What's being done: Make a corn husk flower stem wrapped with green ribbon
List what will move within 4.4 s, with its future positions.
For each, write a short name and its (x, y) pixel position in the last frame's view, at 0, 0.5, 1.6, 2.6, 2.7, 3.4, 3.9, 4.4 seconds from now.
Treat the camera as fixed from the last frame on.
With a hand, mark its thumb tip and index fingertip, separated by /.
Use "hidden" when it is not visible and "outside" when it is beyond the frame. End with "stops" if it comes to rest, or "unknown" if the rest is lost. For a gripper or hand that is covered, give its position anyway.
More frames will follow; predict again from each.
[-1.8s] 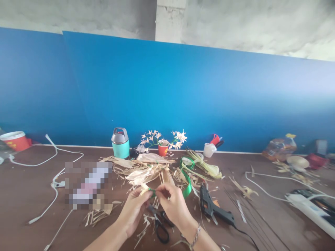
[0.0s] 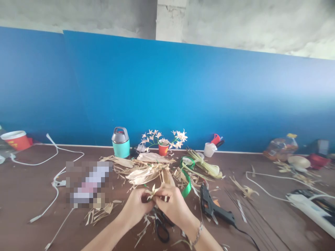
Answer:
left hand: (156, 202)/(153, 207) (155, 205)/(152, 208) (152, 217)/(150, 218) (154, 208)/(150, 214) (154, 207)/(149, 212) (155, 203)/(150, 209) (155, 202)/(149, 207) (156, 202)/(155, 207)
right hand: (156, 198)/(151, 202) (156, 196)/(156, 202) (157, 208)/(158, 214) (157, 203)/(163, 208) (156, 202)/(161, 206) (156, 198)/(159, 203) (155, 196)/(157, 201) (157, 196)/(161, 203)

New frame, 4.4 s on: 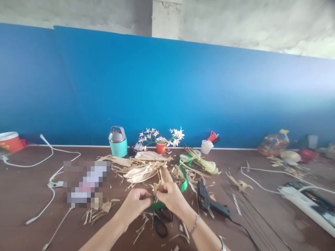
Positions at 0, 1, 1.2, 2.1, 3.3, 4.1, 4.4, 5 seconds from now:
green satin ribbon: (184, 187) (174, 196) (175, 195) (184, 185) stops
black hot glue gun: (208, 202) (208, 202) (208, 203) (170, 198) (167, 200) (168, 201) (168, 202) (173, 192)
left hand: (154, 199)/(154, 204) (153, 194)/(151, 200) (152, 193)/(151, 197) (155, 191)/(151, 195) (156, 191)/(153, 194) stops
right hand: (155, 193)/(159, 200) (182, 178)/(179, 182) (226, 206)/(212, 194) (170, 201)/(173, 207) (173, 208)/(175, 209) (174, 209)/(176, 211) (174, 209)/(176, 211) (173, 197)/(177, 202)

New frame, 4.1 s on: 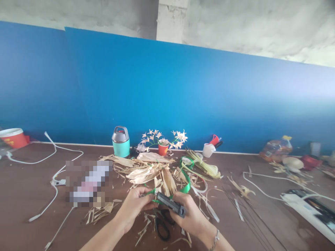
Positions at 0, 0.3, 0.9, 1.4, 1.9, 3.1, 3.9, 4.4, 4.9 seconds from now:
corn husk flower on a wire stem: (158, 188) (158, 188) (158, 189) (164, 192) (158, 190) (162, 194) (160, 194) stops
green satin ribbon: (186, 188) (186, 188) (187, 186) (181, 189) (182, 194) (185, 186) stops
black hot glue gun: (172, 204) (172, 204) (176, 195) (185, 218) (208, 203) (211, 204) stops
left hand: (159, 193)/(157, 195) (160, 193)/(157, 195) (159, 194)/(157, 195) (156, 200)/(156, 205) (158, 193)/(156, 194) (160, 202)/(154, 209) (160, 211)/(155, 212) (159, 211)/(155, 215) (158, 215)/(152, 213)
right hand: (176, 212)/(178, 214) (176, 212)/(178, 214) (175, 200)/(179, 205) (183, 220)/(185, 215) (216, 208)/(210, 195) (162, 203)/(164, 205) (158, 203)/(166, 210) (157, 207)/(166, 211) (157, 206)/(164, 207)

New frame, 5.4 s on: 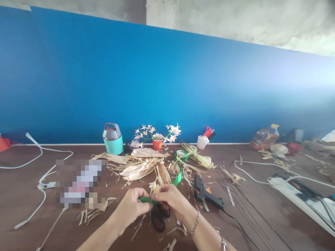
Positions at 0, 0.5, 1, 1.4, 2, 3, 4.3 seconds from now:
left hand: (153, 205)/(147, 204) (154, 206)/(147, 205) (156, 203)/(147, 206) (154, 197)/(149, 201) (153, 195)/(150, 201) (152, 201)/(151, 206) (153, 190)/(147, 196)
right hand: (150, 197)/(158, 200) (149, 196)/(160, 199) (150, 196)/(158, 198) (152, 196)/(153, 197) (151, 191)/(156, 197) (152, 197)/(156, 201) (155, 182)/(157, 192)

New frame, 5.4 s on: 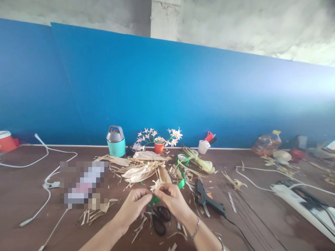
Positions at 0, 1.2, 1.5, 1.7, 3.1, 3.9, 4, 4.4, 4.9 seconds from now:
corn husk flower on a wire stem: (157, 187) (157, 186) (158, 184) (165, 178) (154, 197) (157, 189) (157, 186) (156, 184) (157, 183)
green satin ribbon: (181, 184) (181, 183) (178, 181) (159, 180) (161, 183) (154, 185) (155, 186) (166, 191) (163, 191)
left hand: (156, 194)/(154, 202) (155, 196)/(155, 201) (151, 191)/(151, 194) (148, 186)/(145, 189) (153, 195)/(148, 200) (154, 190)/(150, 197) (155, 190)/(151, 197) (155, 191)/(153, 198) (152, 187)/(150, 194)
right hand: (154, 190)/(159, 197) (153, 190)/(159, 196) (154, 188)/(160, 195) (164, 178)/(167, 188) (160, 196)/(156, 197) (159, 184)/(158, 190) (160, 184)/(158, 181) (158, 188)/(158, 192) (165, 185)/(163, 188)

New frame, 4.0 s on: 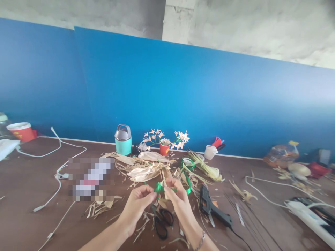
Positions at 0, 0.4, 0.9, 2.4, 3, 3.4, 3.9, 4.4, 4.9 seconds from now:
corn husk flower on a wire stem: (162, 188) (161, 186) (161, 185) (150, 192) (154, 196) (156, 199) stops
green satin ribbon: (159, 188) (170, 195) (167, 194) (171, 198) (173, 197) (176, 197) (175, 195) stops
black scissors: (160, 219) (160, 219) (160, 219) (174, 224) (170, 222) (169, 220) (168, 216) stops
left hand: (159, 192)/(155, 199) (160, 193)/(157, 200) (156, 189)/(153, 195) (149, 184)/(145, 186) (152, 188)/(150, 189) (155, 192)/(151, 193) stops
right hand: (165, 186)/(163, 184) (162, 191)/(162, 194) (170, 188)/(167, 190) (177, 244)/(166, 217) (170, 241)/(162, 217) (167, 234)/(161, 212) (158, 224)/(161, 213) (157, 219)/(158, 212) (156, 220)/(160, 214)

